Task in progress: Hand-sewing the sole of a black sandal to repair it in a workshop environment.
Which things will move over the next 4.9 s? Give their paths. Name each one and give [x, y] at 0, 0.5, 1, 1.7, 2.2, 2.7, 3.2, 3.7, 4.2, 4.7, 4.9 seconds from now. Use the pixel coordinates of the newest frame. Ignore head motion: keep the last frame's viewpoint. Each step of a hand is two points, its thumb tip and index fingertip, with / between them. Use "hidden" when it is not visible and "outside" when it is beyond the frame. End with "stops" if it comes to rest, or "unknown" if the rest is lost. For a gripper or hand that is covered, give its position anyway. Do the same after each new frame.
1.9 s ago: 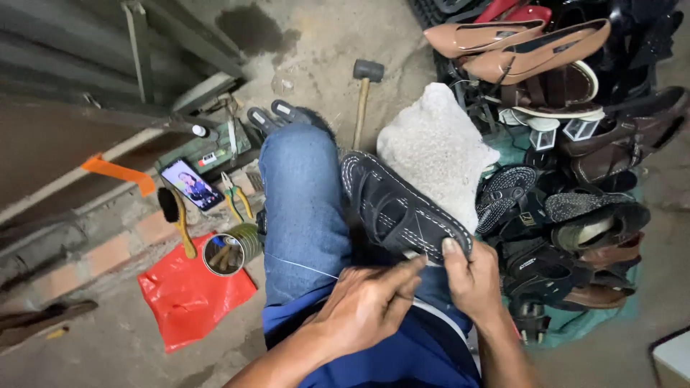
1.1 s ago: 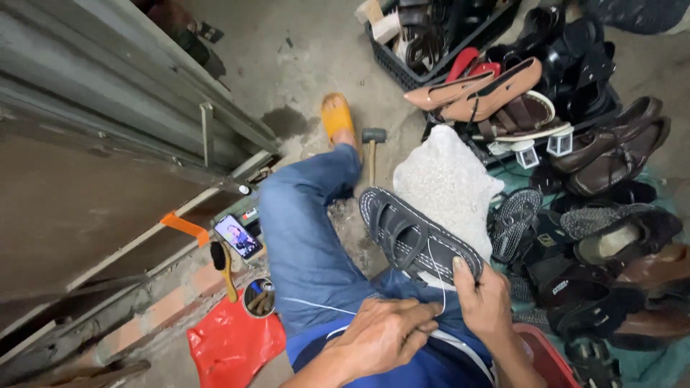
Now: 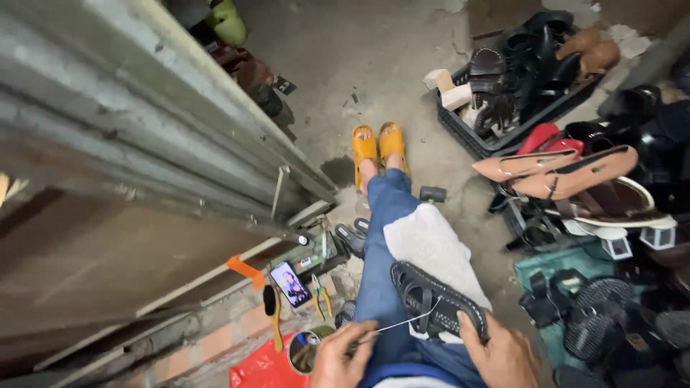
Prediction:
black sandal with white stitching: [437, 302] [431, 280] [436, 269] [441, 271] [430, 269] [418, 267] [407, 278] [408, 275] [408, 273] [406, 279] [406, 279]
stitching awl: [356, 343] [389, 259] [437, 268] [431, 277] [409, 273] [397, 275] [385, 281] [373, 292] [361, 302] [350, 312] [359, 307]
white sewing thread: [408, 320] [406, 274] [403, 254] [397, 264] [409, 263] [423, 262] [437, 262] [433, 276] [424, 271] [383, 288] [390, 284]
left hand: [374, 337]/[379, 327] [387, 282]/[384, 259] [427, 280]/[436, 266] [426, 285]/[435, 267] [406, 287]/[418, 274] [405, 277]/[421, 269] [392, 280]/[393, 279] [400, 276]/[400, 285] [403, 281]/[397, 288] [369, 311]/[342, 328] [377, 302]/[363, 320]
right hand: [463, 322]/[470, 320] [458, 287]/[462, 290] [460, 277]/[460, 271] [467, 281]/[468, 284] [445, 288]/[452, 274] [421, 285]/[434, 271] [458, 263]/[455, 252] [445, 277]/[438, 277] [432, 280]/[422, 257] [442, 291]/[432, 286] [456, 310]/[447, 309]

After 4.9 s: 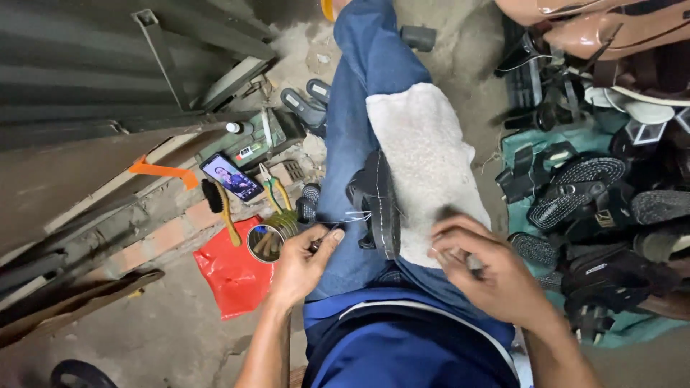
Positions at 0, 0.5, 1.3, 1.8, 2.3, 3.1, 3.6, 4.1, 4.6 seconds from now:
black sandal with white stitching: [377, 203] [379, 200] [394, 198] [395, 201] [393, 198] [395, 199] [387, 199] stops
stitching awl: [317, 242] [334, 223] [371, 227] [349, 239] [368, 235] [375, 215] [220, 291] [289, 248] [377, 233]
white sewing thread: [356, 217] [366, 210] [388, 214] [391, 221] [389, 223] [397, 203] [329, 234] [351, 226] [386, 219]
left hand: [339, 233]/[323, 257] [353, 209]/[354, 203] [379, 230]/[366, 236] [366, 237]/[364, 235] [390, 230]/[396, 222] [389, 211]/[390, 207] [247, 286]/[241, 286] [305, 242]/[303, 232] [380, 236]/[381, 236]
right hand: [443, 259]/[432, 259] [379, 246]/[404, 190] [410, 238]/[431, 235] [411, 239]/[426, 231] [410, 239]/[426, 231] [412, 241]/[435, 240] [401, 252]/[430, 242] [446, 216]/[446, 190] [438, 248]/[435, 208]

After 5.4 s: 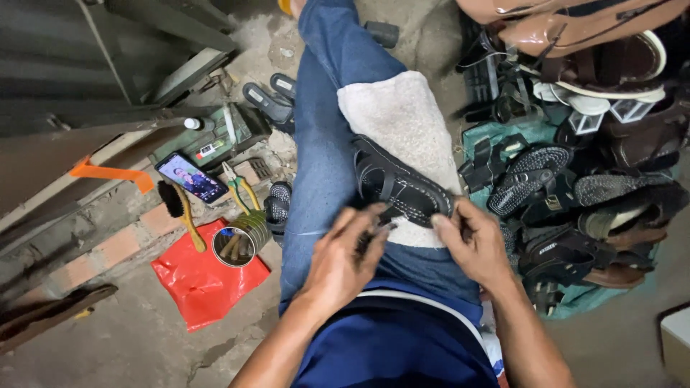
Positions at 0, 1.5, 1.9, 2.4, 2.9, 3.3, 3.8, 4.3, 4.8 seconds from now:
black sandal with white stitching: [401, 183] [376, 193] [365, 197] [362, 198] [356, 200] [354, 199] [354, 199] [382, 190] [380, 190]
stitching awl: [372, 232] hidden [339, 220] [323, 230] [309, 238] [299, 245] [295, 251] [353, 222] [328, 227]
white sewing thread: [313, 233] hidden [389, 206] [387, 201] [381, 208] [337, 222] [334, 219] [372, 212] [367, 210]
left hand: [383, 236]/[386, 212] [356, 223]/[385, 209] [352, 221]/[367, 211] [355, 217]/[358, 220] [358, 224]/[345, 224] [327, 248]/[299, 255] [323, 237]/[323, 234] [359, 220]/[361, 216] [347, 216]/[351, 208]
right hand: [437, 220]/[449, 230] [386, 226]/[406, 228] [401, 233]/[409, 226] [406, 229]/[402, 228] [391, 211]/[379, 184] [399, 221]/[397, 237] [389, 271]/[391, 218] [403, 230]/[406, 221] [404, 234]/[428, 240]

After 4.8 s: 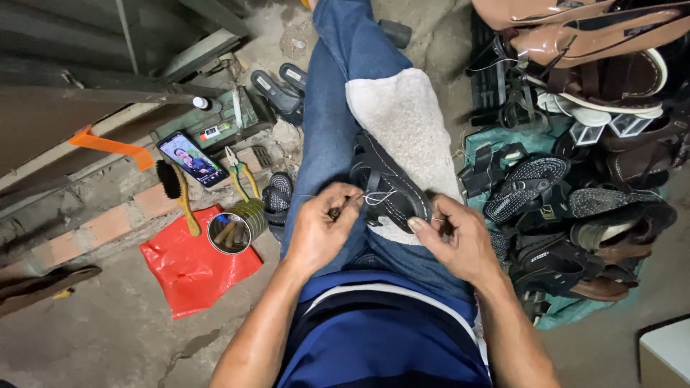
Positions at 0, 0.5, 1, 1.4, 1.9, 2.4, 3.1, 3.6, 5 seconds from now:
black sandal with white stitching: [388, 181] [390, 181] [389, 180] [389, 181] [388, 181] [384, 185] [383, 184] [384, 185] [408, 178]
stitching awl: [336, 211] [358, 224] [378, 220] [372, 219] [378, 205] [360, 229] [187, 286] [355, 214] [396, 202]
white sewing thread: [376, 197] [389, 193] [395, 195] [397, 208] [401, 201] [386, 206] [338, 214] [374, 204] [413, 184]
left hand: [356, 201]/[361, 194] [378, 212]/[384, 210] [396, 213]/[395, 217] [395, 216]/[400, 213] [379, 205]/[378, 207] [382, 231]/[383, 232] [200, 283]/[194, 283] [372, 217]/[353, 195] [394, 214]/[408, 202]
right hand: [411, 223]/[434, 231] [417, 221]/[435, 226] [413, 224]/[434, 229] [410, 227]/[431, 228] [411, 227]/[430, 227] [406, 227]/[428, 230] [405, 233]/[433, 233] [493, 210]/[481, 200] [445, 208]/[441, 210]

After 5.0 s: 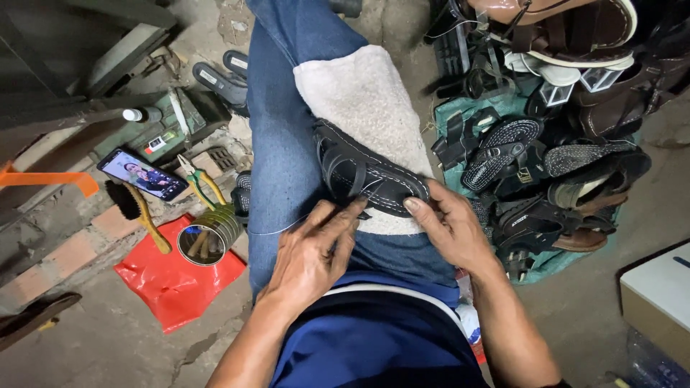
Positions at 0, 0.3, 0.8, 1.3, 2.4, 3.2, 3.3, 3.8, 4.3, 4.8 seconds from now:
black sandal with white stitching: [370, 172] [370, 172] [346, 185] [334, 193] [333, 195] [319, 197] [319, 197] [332, 190] [341, 186] [332, 193]
stitching awl: [354, 210] [355, 210] [334, 215] [314, 220] [301, 228] [264, 255] [276, 252] [319, 232] [318, 237] [156, 323]
white sewing thread: [369, 188] [369, 188] [401, 176] [428, 167] [362, 205] [310, 236] [309, 232] [334, 218] [342, 210] [277, 240]
left hand: [353, 223]/[367, 207] [351, 224]/[367, 207] [328, 227]/[353, 210] [318, 226]/[321, 215] [319, 224]/[296, 245] [285, 240]/[285, 260] [303, 235]/[303, 236] [321, 226]/[319, 254] [339, 232]/[336, 228] [173, 312]/[177, 332]
right hand: [411, 203]/[408, 204] [410, 204]/[412, 208] [357, 228]/[380, 225] [433, 178]/[442, 168] [370, 216]/[362, 189] [434, 264]/[424, 272] [381, 261]/[373, 245] [360, 239]/[382, 235] [371, 232]/[389, 229] [395, 224]/[411, 229]

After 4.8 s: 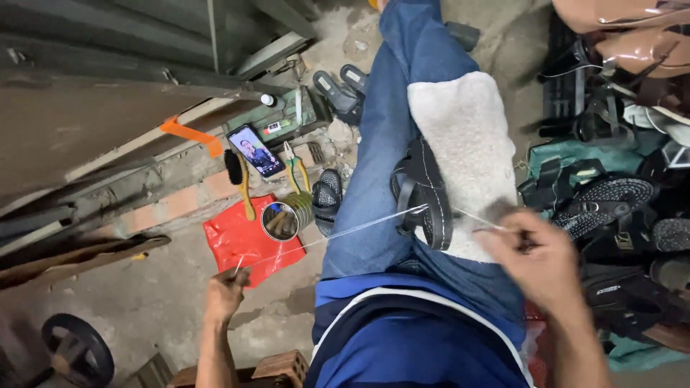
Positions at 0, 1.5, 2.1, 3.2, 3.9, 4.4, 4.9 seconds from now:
black sandal with white stitching: [424, 194] [447, 187] [459, 183] [438, 189] [423, 188] [427, 189] [415, 193]
stitching awl: [234, 273] [432, 233] [453, 212] hidden hidden hidden [351, 223]
white sewing thread: [356, 228] [362, 230] [368, 210] hidden hidden [452, 204] [432, 216]
left hand: [249, 268]/[247, 286] [439, 229]/[456, 215] [438, 230]/[455, 215] [425, 222]/[449, 206] [412, 218]/[421, 217] [429, 221]/[422, 215] [377, 231]/[345, 234]
right hand: [480, 238]/[496, 246] [465, 241]/[497, 248] [500, 227]/[499, 226] [448, 239]/[473, 236] [458, 217]/[458, 197] [472, 212]/[461, 201] [468, 225]/[470, 202]

